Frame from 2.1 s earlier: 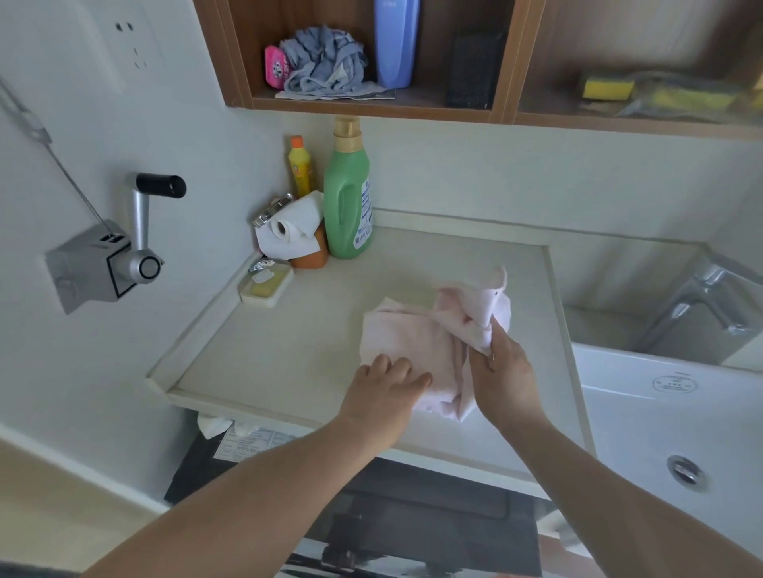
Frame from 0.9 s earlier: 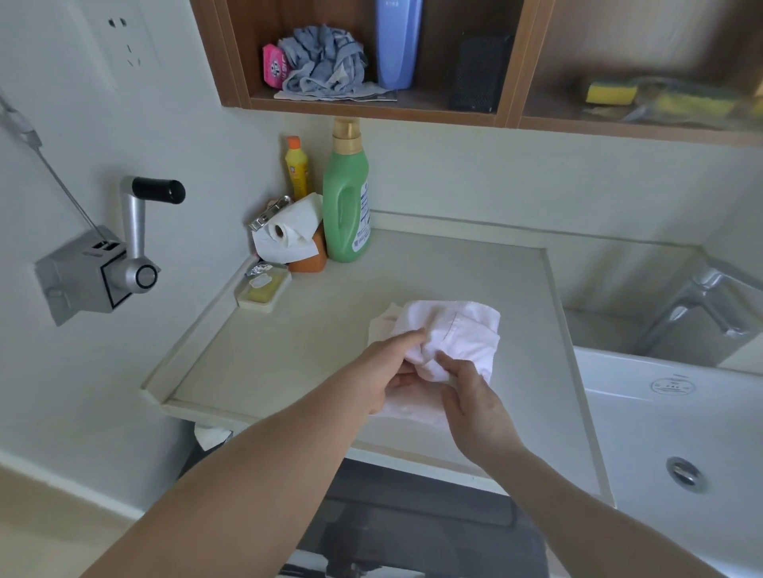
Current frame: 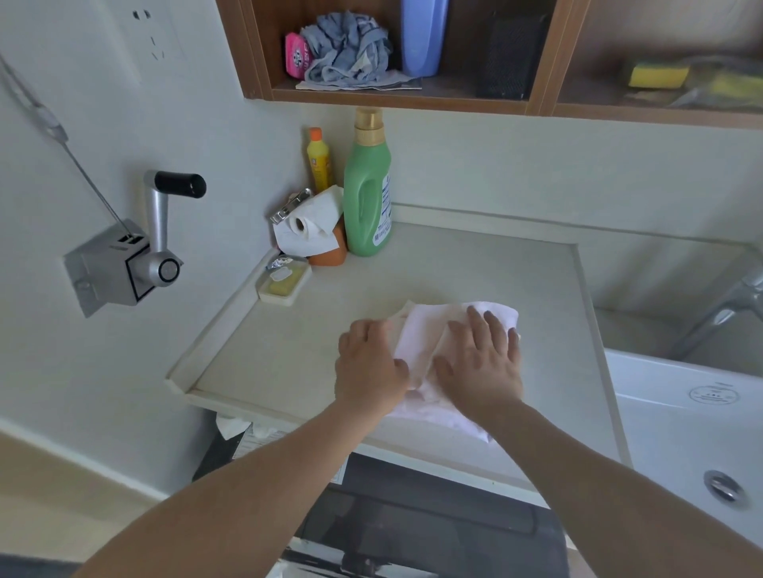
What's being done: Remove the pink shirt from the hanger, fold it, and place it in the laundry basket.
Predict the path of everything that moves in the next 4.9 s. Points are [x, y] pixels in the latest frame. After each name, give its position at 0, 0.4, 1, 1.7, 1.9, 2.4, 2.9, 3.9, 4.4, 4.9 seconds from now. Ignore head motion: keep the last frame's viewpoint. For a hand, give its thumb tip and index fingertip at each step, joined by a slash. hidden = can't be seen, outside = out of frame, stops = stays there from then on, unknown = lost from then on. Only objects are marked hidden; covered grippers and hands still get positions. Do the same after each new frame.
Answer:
pink shirt: [441, 358] [446, 363] [448, 363] [450, 368] [460, 371] [530, 334] [647, 453] outside outside outside
left hand: [388, 364]/[387, 331] [424, 353]/[419, 331] [421, 352]/[412, 324] [421, 360]/[376, 349] [431, 362]/[418, 362] [494, 334]/[469, 309] [655, 486]/[594, 416] outside outside outside
right hand: [442, 357]/[454, 322] [429, 372]/[437, 332] [431, 374]/[437, 335] [489, 361]/[519, 350] [496, 360]/[493, 373] [573, 339]/[541, 339] [675, 477]/[649, 455] outside outside outside

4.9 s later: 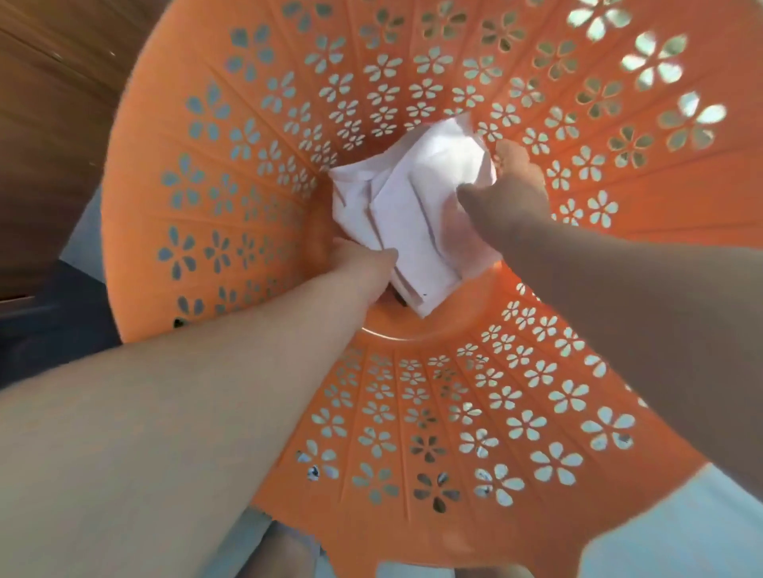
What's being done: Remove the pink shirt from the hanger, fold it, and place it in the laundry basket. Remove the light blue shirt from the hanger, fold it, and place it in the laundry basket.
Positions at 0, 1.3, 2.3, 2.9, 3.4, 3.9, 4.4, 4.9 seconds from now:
left hand: [398, 251]/[364, 244] [251, 356]/[281, 221] unknown
right hand: [465, 187]/[495, 152] [489, 298]/[535, 157] unknown

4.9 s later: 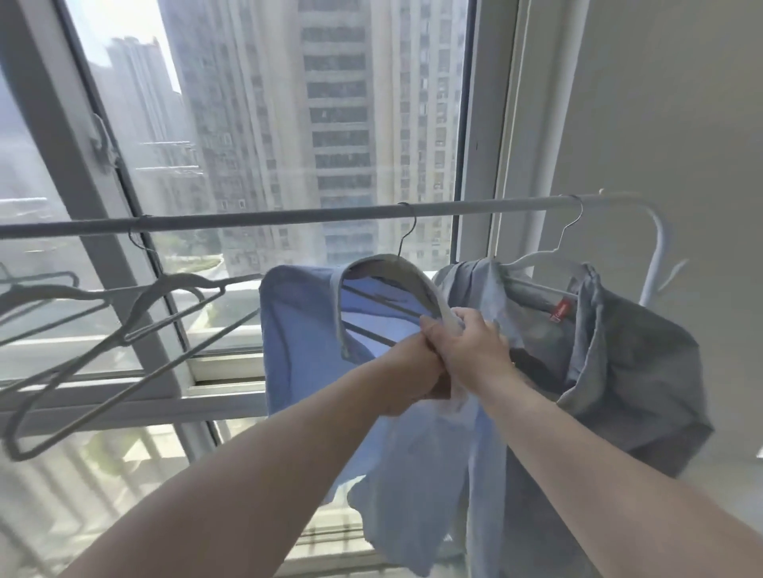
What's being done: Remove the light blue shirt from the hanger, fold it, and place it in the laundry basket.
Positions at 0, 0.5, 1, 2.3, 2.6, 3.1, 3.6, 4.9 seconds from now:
light blue shirt: [399, 423] [368, 436] [378, 444] [387, 463] [407, 449] [419, 486] [405, 544] outside
grey clothes hanger: [387, 296] [369, 300] [368, 305] [383, 339] [356, 346] [305, 312] [348, 336] hidden
left hand: [446, 351]/[459, 348] [425, 368]/[425, 364] [413, 394]/[417, 398] [429, 441]/[411, 404] [370, 387]/[374, 389] [298, 320]/[307, 323] [355, 408]/[333, 368] unknown
right hand: [425, 315]/[444, 313] [440, 361]/[433, 351] [417, 376]/[424, 367] [437, 419]/[422, 398] [413, 388]/[415, 392] [427, 391]/[431, 389] [404, 425]/[378, 420] outside

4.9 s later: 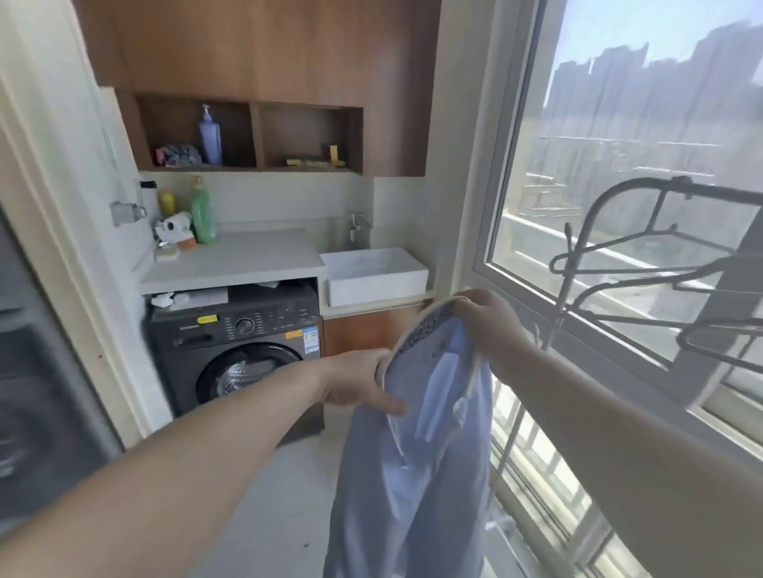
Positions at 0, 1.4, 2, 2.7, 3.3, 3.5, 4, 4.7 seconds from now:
light blue shirt: [417, 465] [264, 246] [247, 237] [258, 254] [270, 264] stops
left hand: [399, 414]/[398, 385] [232, 188]/[228, 184] [215, 188]/[208, 183] [228, 213]/[226, 213] [269, 247]/[256, 251] [256, 243]/[252, 250] [285, 243]/[281, 241] [286, 247]/[278, 244]
right hand: [457, 309]/[445, 310] [288, 222]/[278, 223] [268, 195]/[275, 198] [275, 215]/[282, 224] [277, 239]/[277, 244] [283, 239]/[281, 239] [304, 245]/[307, 243] [319, 215]/[322, 219]

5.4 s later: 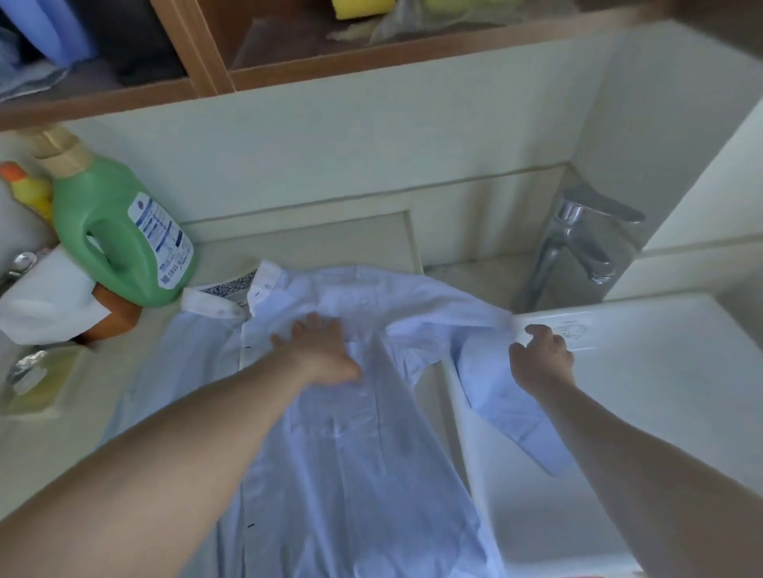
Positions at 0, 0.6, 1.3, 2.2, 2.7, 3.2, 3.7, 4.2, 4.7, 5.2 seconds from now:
light blue shirt: [304, 429] [317, 401] [325, 385] [342, 420] [312, 422] [311, 424] [310, 426] [300, 443] [291, 465] [293, 455]
left hand: [362, 363]/[334, 320] [446, 356]/[452, 342] [494, 385]/[488, 385] [441, 286]/[443, 316] [404, 306]/[412, 315] [400, 321]/[388, 317] [406, 350]/[397, 328] [387, 359]/[404, 363] [260, 286]/[301, 311] [271, 358]/[278, 358]
right hand: [519, 346]/[531, 331] [571, 427]/[579, 416] [623, 411]/[650, 420] [454, 316]/[453, 309] [483, 375]/[473, 382] [486, 366]/[485, 366] [547, 329]/[546, 316] [498, 234]/[486, 235] [262, 317]/[256, 321] [397, 394]/[390, 346]

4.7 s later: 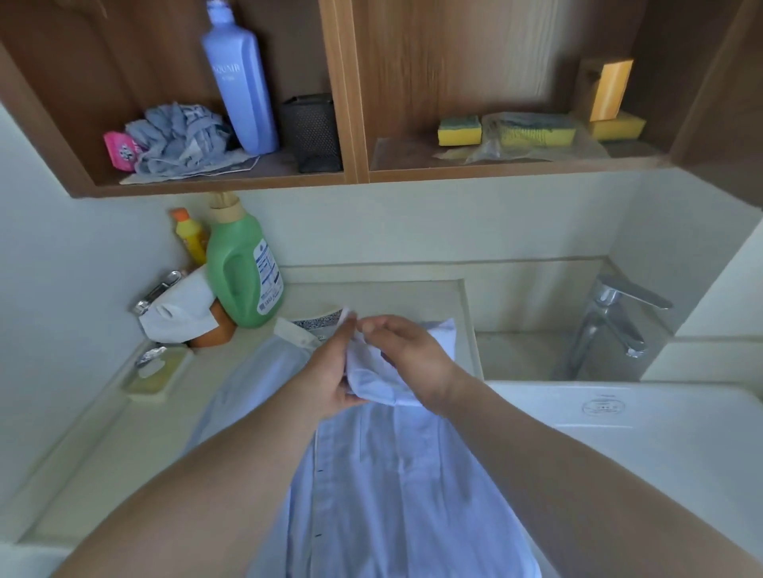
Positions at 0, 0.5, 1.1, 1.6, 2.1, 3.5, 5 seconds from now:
light blue shirt: [364, 459] [351, 467] [356, 465] [358, 458] [366, 455] [345, 500] [323, 550]
left hand: [357, 315]/[379, 341] [347, 377]/[348, 381] [340, 388]/[347, 388] [295, 366]/[294, 372] [317, 372]/[307, 357] [388, 415]/[366, 382] outside
right hand: [365, 332]/[359, 336] [446, 426]/[442, 386] [448, 416]/[436, 391] [456, 413]/[444, 388] [463, 398]/[451, 375] [507, 554]/[527, 563] outside

